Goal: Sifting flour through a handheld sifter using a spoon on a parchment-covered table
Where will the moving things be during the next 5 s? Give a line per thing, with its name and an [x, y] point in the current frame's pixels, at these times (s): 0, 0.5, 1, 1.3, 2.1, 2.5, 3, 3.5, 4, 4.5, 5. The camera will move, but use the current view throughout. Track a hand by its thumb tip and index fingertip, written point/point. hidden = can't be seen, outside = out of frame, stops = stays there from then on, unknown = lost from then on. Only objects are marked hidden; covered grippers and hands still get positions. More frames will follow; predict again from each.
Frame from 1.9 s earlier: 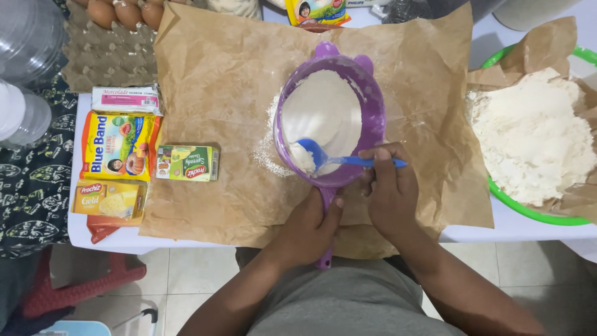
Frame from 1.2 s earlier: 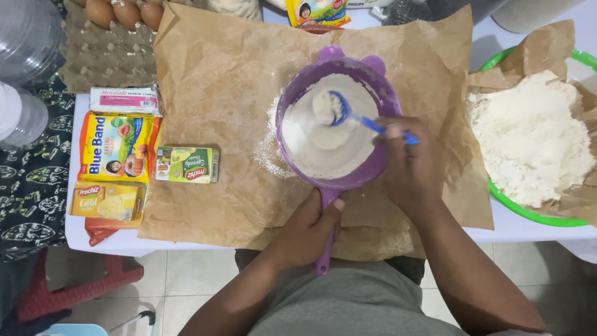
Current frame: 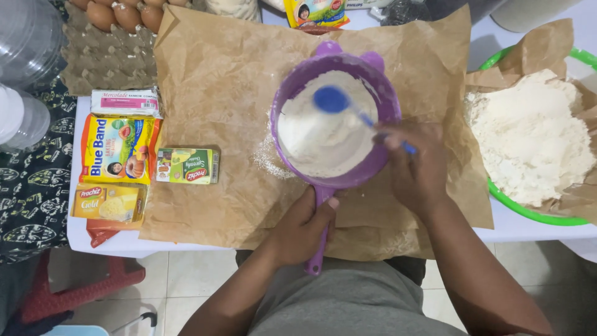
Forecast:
purple handheld sifter: [335, 123] [333, 122] [327, 122] [321, 121] [323, 120] [331, 124] [336, 123] [340, 130] [349, 138] [338, 132] [340, 130]
blue plastic spoon: [365, 119] [375, 116] [379, 113] [349, 153] [342, 169] [332, 171] [340, 170] [354, 155] [353, 133] [378, 141] [375, 126]
left hand: [334, 199]/[336, 213] [330, 198]/[330, 213] [325, 194]/[325, 212] [321, 195]/[324, 208] [323, 191]/[326, 209] [328, 194]/[331, 210] [331, 195]/[333, 208] [331, 201]/[331, 215] [336, 211]/[333, 223] [329, 207]/[334, 207] [329, 206]/[328, 218]
right hand: [389, 140]/[375, 134] [395, 140]/[380, 121] [389, 142]/[381, 124] [369, 179]/[357, 163] [365, 196]/[353, 182] [355, 194]/[341, 181] [365, 195]/[356, 185] [370, 183]/[367, 178] [375, 158]/[365, 150] [392, 162]/[373, 154] [379, 148]/[369, 136]

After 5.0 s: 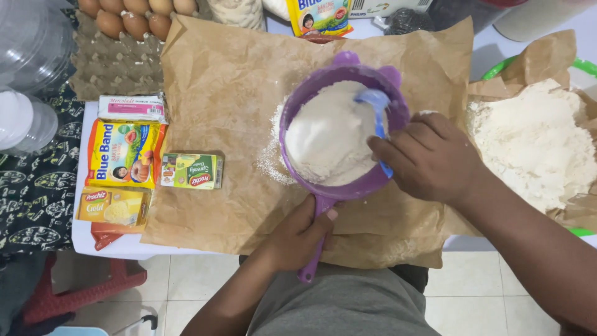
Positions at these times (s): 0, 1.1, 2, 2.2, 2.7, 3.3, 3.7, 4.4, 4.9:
purple handheld sifter: [344, 133] [342, 137] [337, 140] [338, 140] [332, 135] [338, 138] [330, 140] [338, 142] [326, 127]
blue plastic spoon: [380, 131] [338, 123] [361, 85] [339, 125] [346, 132] [344, 136] [397, 129] [381, 110] [342, 172]
left hand: [333, 209]/[331, 222] [336, 212]/[339, 212] [333, 214]/[341, 213] [332, 211]/[332, 225] [329, 209]/[329, 224] [331, 211]/[331, 226] [328, 211]/[331, 228] [334, 215]/[334, 229] [330, 196]/[337, 205]
right hand: [384, 152]/[373, 140] [331, 89]/[338, 109] [380, 55]/[370, 76] [348, 93]/[341, 112] [364, 104]/[356, 118] [357, 126]/[352, 127] [414, 123]/[409, 123] [385, 117]/[387, 111] [348, 183]/[345, 179]

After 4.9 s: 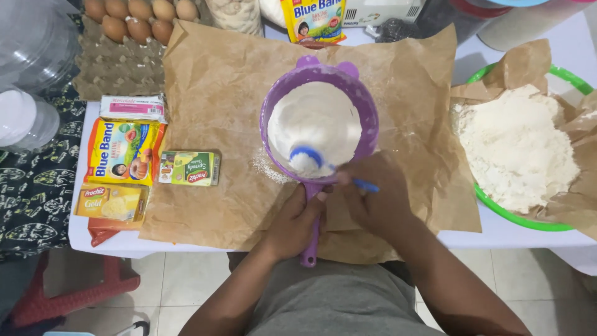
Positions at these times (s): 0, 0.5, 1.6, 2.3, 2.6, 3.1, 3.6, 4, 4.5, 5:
purple handheld sifter: [319, 127] [310, 122] [332, 126] [319, 120] [335, 134] [314, 120] [322, 124] [320, 101] [329, 124] [331, 128]
blue plastic spoon: [334, 169] [318, 170] [372, 118] [371, 129] [323, 139] [364, 135] [324, 168] [376, 109] [351, 126] [389, 119]
left hand: [322, 193]/[329, 202] [314, 189]/[318, 201] [329, 196]/[332, 207] [323, 189]/[322, 205] [332, 201]/[331, 214] [315, 188]/[324, 189] [320, 193]/[319, 205] [319, 177]/[319, 190] [318, 192]/[322, 206] [320, 195]/[319, 219]
right hand: [339, 179]/[336, 176] [326, 186]/[316, 176] [375, 136]/[367, 124] [374, 140]/[367, 133] [329, 162]/[321, 146] [362, 151]/[356, 137] [333, 186]/[323, 175] [380, 126]/[371, 113] [365, 149]/[348, 134] [402, 139]/[392, 125]

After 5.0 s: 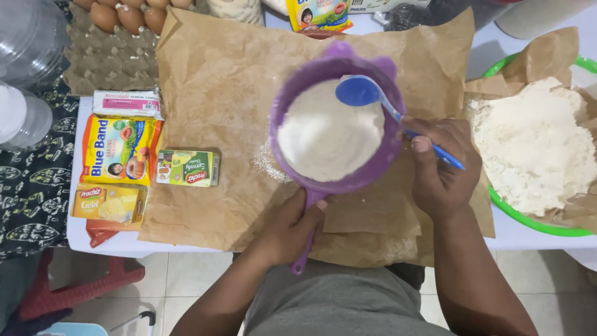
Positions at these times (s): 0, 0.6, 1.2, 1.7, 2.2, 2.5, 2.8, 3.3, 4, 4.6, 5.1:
purple handheld sifter: [336, 126] [344, 135] [308, 116] [323, 122] [332, 128] [333, 126] [337, 131] [332, 124] [323, 125] [320, 128] [329, 126]
blue plastic spoon: [400, 119] [418, 118] [413, 120] [365, 114] [361, 118] [343, 134] [325, 154] [340, 147] [359, 143] [326, 171] [330, 153]
left hand: [324, 198]/[323, 222] [331, 209]/[328, 219] [309, 189]/[321, 197] [321, 194]/[325, 214] [326, 202]/[327, 220] [327, 203]/[328, 222] [329, 205]/[330, 220] [324, 199]/[330, 213] [324, 200]/[327, 212] [322, 201]/[326, 218] [324, 205]/[328, 221]
right hand: [414, 141]/[403, 125] [445, 139]/[428, 125] [438, 137]/[421, 126] [370, 129]/[363, 109] [362, 137]/[356, 127] [349, 156]/[344, 147] [332, 179]/[327, 170] [347, 170]/[347, 160] [367, 165]/[364, 161] [326, 187]/[331, 184] [334, 172]/[328, 162]

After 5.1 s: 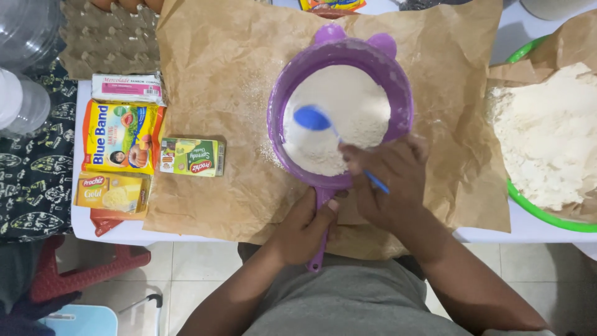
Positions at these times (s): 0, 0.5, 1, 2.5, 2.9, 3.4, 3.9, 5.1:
purple handheld sifter: [340, 115] [337, 118] [339, 117] [327, 117] [336, 117] [335, 114] [338, 118] [334, 121]
blue plastic spoon: [341, 144] [356, 132] [329, 156] [362, 152] [379, 142] [391, 127] [377, 159] [358, 120]
right hand: [346, 165]/[339, 153] [364, 156]/[358, 146] [339, 176]/[329, 163] [359, 174]/[363, 167] [371, 160]/[377, 153] [389, 148]/[385, 132] [384, 165]/[373, 162] [364, 133]/[354, 123]

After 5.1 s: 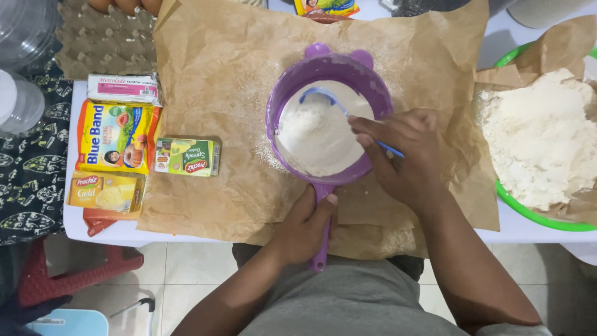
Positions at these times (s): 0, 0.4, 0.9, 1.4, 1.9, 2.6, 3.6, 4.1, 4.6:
blue plastic spoon: [353, 119] [370, 122] [365, 137] [355, 148] [360, 126] [370, 122] [330, 155] [361, 145] [325, 150]
left hand: [333, 194]/[335, 213] [333, 195]/[336, 214] [329, 192]/[329, 209] [321, 190]/[326, 205] [326, 195]/[328, 207] [327, 196]/[329, 212] [333, 196]/[335, 211] [318, 192]/[324, 193] [318, 194]/[311, 209]
right hand: [358, 132]/[348, 122] [381, 126]/[377, 126] [370, 147]/[373, 145] [360, 154]/[364, 157] [365, 141]/[359, 129] [372, 146]/[367, 128] [337, 181]/[330, 164] [375, 177]/[365, 152] [336, 177]/[325, 157]

